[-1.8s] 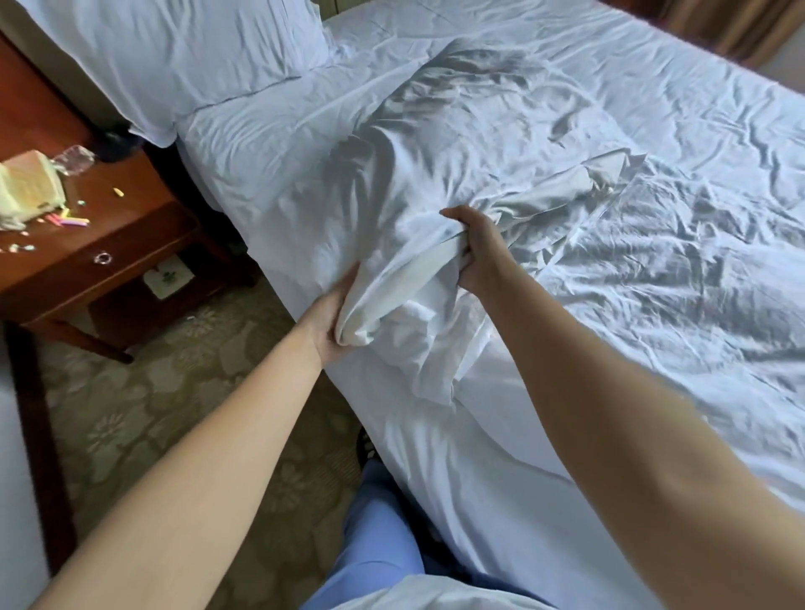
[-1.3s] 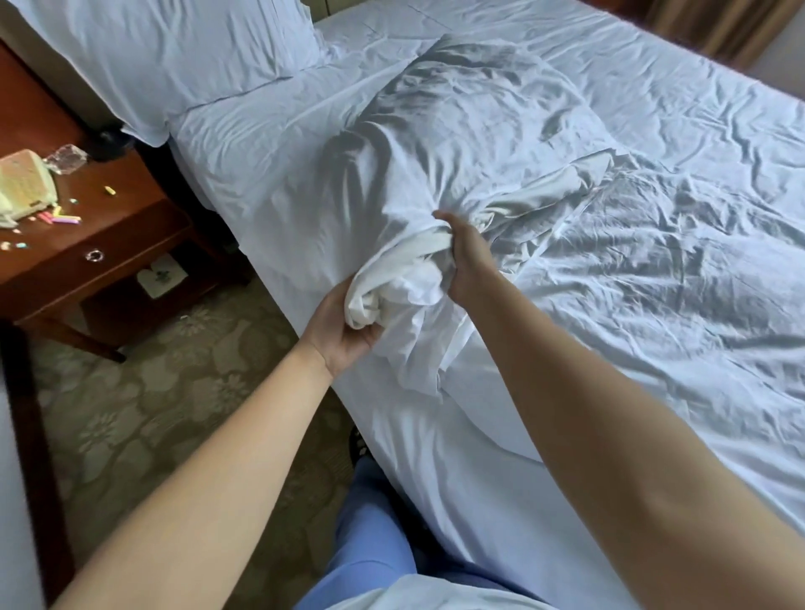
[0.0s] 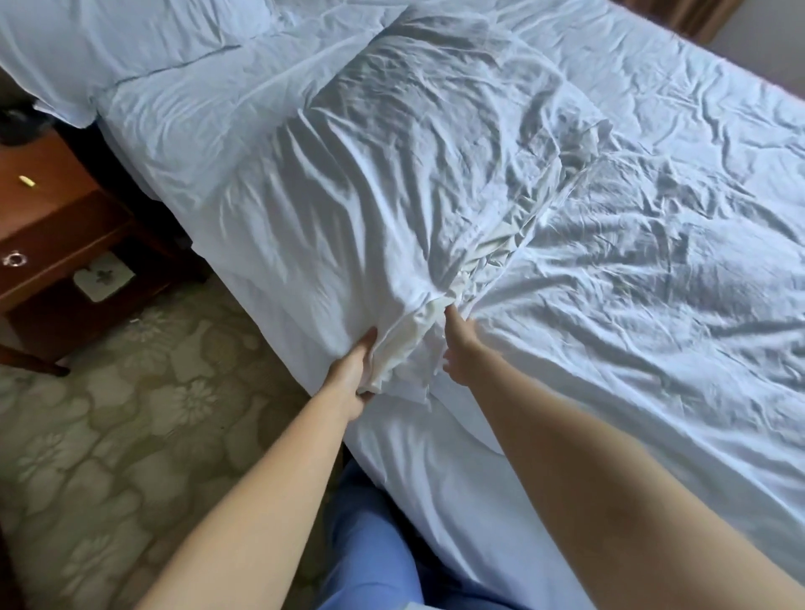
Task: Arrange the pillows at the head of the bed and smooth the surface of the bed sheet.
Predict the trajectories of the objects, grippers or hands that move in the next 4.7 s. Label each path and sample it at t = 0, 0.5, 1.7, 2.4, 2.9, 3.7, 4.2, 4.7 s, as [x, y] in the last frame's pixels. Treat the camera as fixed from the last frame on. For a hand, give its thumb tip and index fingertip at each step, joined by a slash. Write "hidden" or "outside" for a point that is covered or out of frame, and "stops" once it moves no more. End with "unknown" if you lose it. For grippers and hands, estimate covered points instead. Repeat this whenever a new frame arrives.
white duvet: [528, 258] [522, 246] [540, 283] [539, 288] [536, 266] [537, 232] [545, 213] [550, 207]
left hand: [380, 326]/[380, 346] [375, 321]/[396, 331] [360, 362]/[380, 352] [376, 365]/[400, 359] [390, 358]/[358, 372] [474, 193]/[503, 122] [510, 185]/[530, 133] [533, 165]/[536, 140]
right hand: [438, 296]/[456, 317] [397, 284]/[383, 312] [444, 374]/[447, 377] [432, 366]/[419, 366] [479, 289]/[464, 304] [527, 139]/[525, 183] [566, 126]/[566, 138] [558, 134]/[599, 164]

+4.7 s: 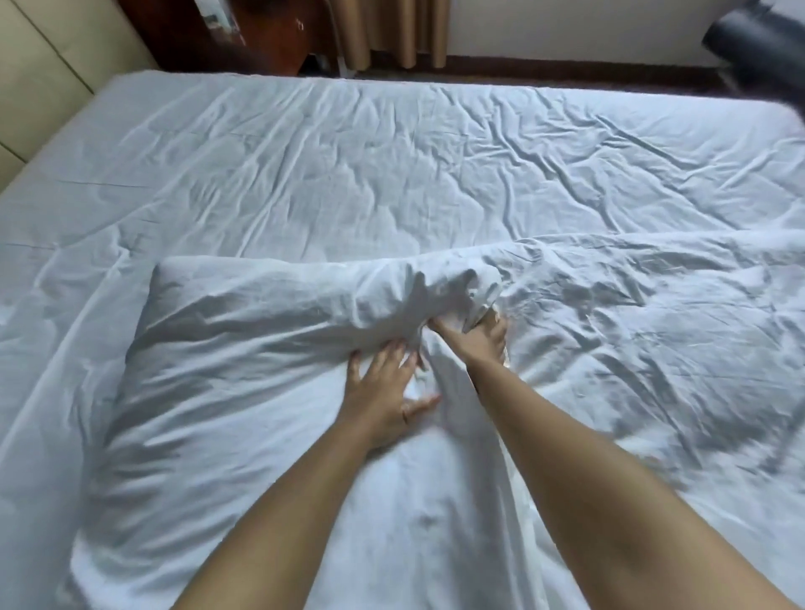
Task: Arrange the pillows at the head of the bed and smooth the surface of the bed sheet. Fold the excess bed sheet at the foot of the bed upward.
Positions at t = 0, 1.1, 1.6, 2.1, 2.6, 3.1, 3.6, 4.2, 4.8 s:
white duvet: [491, 421] [511, 414] [552, 520] [585, 577] outside outside outside outside outside
left hand: [437, 393]/[413, 341] [444, 368]/[440, 335] [515, 556]/[492, 495] outside outside outside outside outside outside
right hand: [432, 319]/[492, 310] [486, 339]/[497, 347] [528, 605]/outside outside outside outside outside outside outside

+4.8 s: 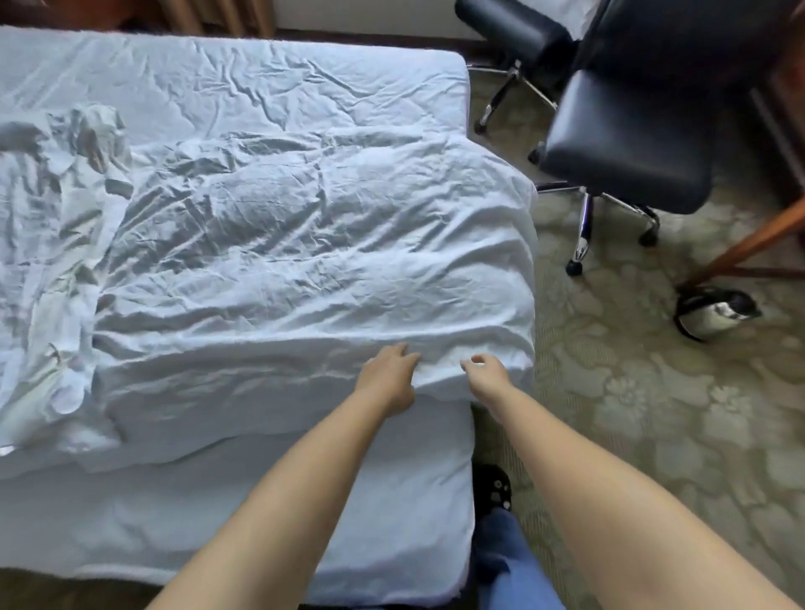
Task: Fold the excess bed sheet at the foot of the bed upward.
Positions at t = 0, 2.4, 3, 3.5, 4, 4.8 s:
white duvet: [176, 283] [176, 252] [231, 215] [191, 234] [216, 177] [183, 220]
left hand: [406, 382]/[419, 347] [314, 251]/[295, 236] [326, 200]/[326, 200] [301, 215]/[297, 217] [221, 200]/[218, 220] [257, 262]/[195, 265]
right hand: [462, 361]/[471, 360] [327, 337]/[306, 321] [405, 278]/[367, 253] [429, 217]/[380, 185] [321, 149]/[271, 129] [244, 209]/[196, 217]

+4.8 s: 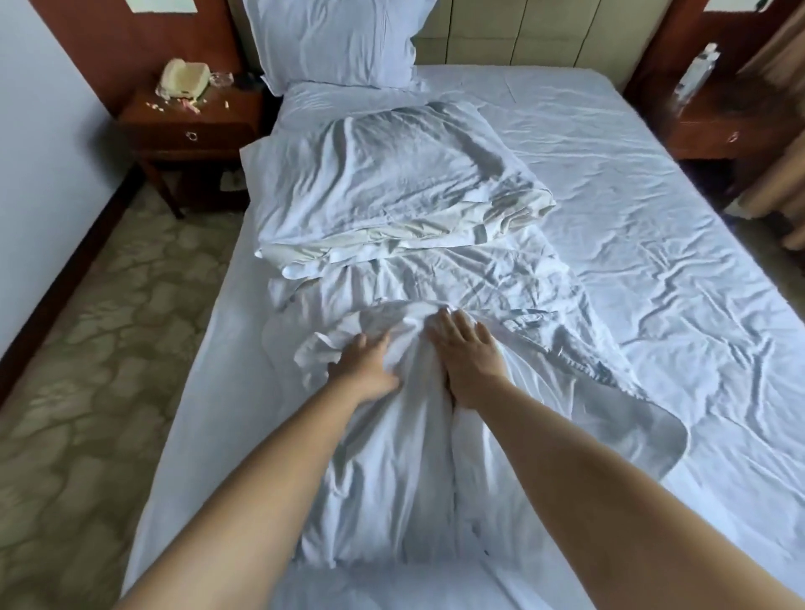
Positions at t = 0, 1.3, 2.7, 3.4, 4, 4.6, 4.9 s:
white duvet: [421, 308] [486, 325] [458, 319] [451, 321] [441, 271] [419, 259] [429, 258]
left hand: [400, 380]/[389, 328] [478, 394]/[472, 327] [417, 357]/[431, 315] [406, 453]/[400, 411] [385, 359]/[377, 355] [391, 297]/[388, 299] [439, 295]/[418, 318]
right hand: [452, 353]/[430, 317] [525, 406]/[511, 411] [531, 459]/[501, 482] [523, 458]/[516, 412] [506, 296]/[496, 291] [467, 298]/[460, 270] [484, 313]/[480, 304]

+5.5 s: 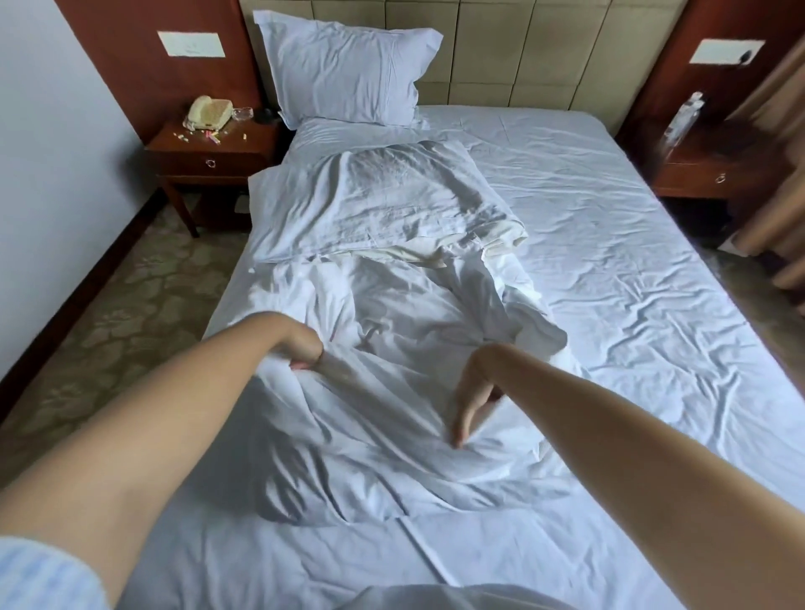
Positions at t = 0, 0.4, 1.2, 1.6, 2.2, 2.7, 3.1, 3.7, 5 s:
white duvet: [390, 308] [387, 301] [398, 274] [402, 277] [411, 271] [396, 265] [397, 265] [415, 257] [421, 247]
left hand: [294, 372]/[299, 366] [311, 344]/[305, 296] [392, 278]/[375, 291] [423, 298]/[415, 296] [400, 251]/[390, 258] [387, 263]/[386, 260] [504, 295]/[483, 302] [510, 261]/[504, 263] [494, 235]/[497, 230]
right hand: [453, 419]/[470, 405] [469, 322]/[472, 295] [467, 247]/[472, 260] [489, 265]/[507, 272] [544, 281]/[547, 279] [508, 272]/[517, 266] [523, 252]/[528, 276] [558, 265]/[563, 260] [533, 259]/[554, 246]

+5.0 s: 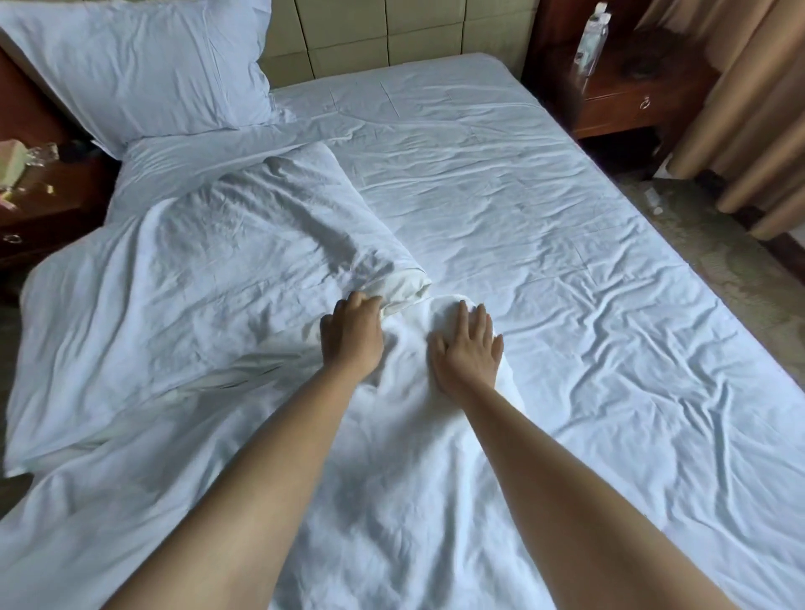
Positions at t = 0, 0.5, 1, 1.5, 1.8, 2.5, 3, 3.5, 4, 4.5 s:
white duvet: [264, 371] [263, 427] [259, 479] outside outside [102, 511] [6, 483] [60, 467] [50, 480] [94, 474]
left hand: [374, 316]/[379, 301] [355, 439]/[358, 399] outside/[255, 571] outside outside outside/[31, 563] outside outside/[59, 516] outside outside
right hand: [440, 333]/[466, 301] [399, 424]/[410, 382] [342, 591]/[356, 512] outside outside outside outside outside outside outside

